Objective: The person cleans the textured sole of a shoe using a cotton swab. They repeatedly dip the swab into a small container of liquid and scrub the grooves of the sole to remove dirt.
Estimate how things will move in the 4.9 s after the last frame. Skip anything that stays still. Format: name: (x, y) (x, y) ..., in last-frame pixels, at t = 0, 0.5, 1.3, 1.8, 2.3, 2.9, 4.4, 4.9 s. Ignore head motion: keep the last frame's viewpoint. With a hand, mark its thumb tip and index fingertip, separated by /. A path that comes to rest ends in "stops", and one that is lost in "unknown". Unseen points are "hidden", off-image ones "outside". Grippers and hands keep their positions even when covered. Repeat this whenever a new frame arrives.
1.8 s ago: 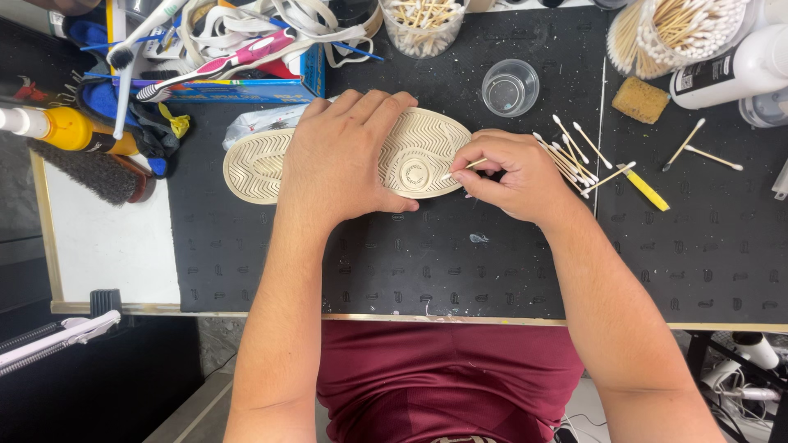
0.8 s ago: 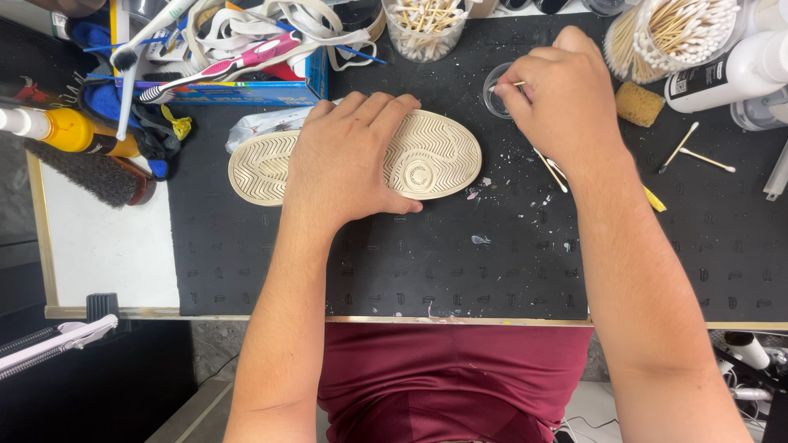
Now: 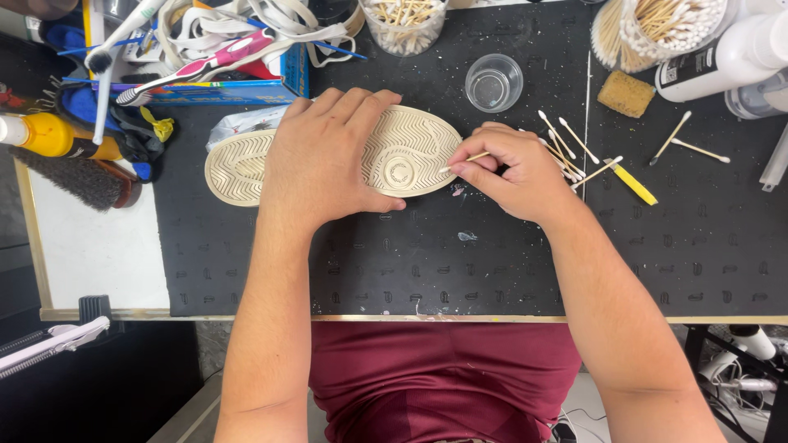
wooden cotton swab: (469, 160) (466, 159) (465, 160) (465, 160) (463, 162) (465, 159) (484, 168) (481, 177)

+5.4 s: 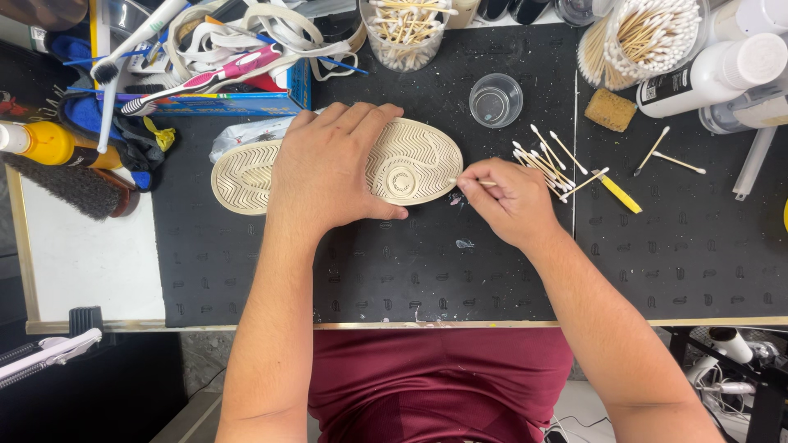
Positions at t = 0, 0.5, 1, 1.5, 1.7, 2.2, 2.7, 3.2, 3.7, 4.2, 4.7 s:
wooden cotton swab: (480, 182) (480, 182) (476, 186) (472, 182) (469, 185) (482, 161) (512, 90) (485, 164) stops
right hand: (464, 182)/(465, 179) (463, 181)/(467, 180) (458, 189)/(463, 185) (462, 186)/(463, 179) (456, 190)/(459, 181) (476, 168)/(478, 160) (498, 94)/(509, 90) (470, 171)/(470, 167) stops

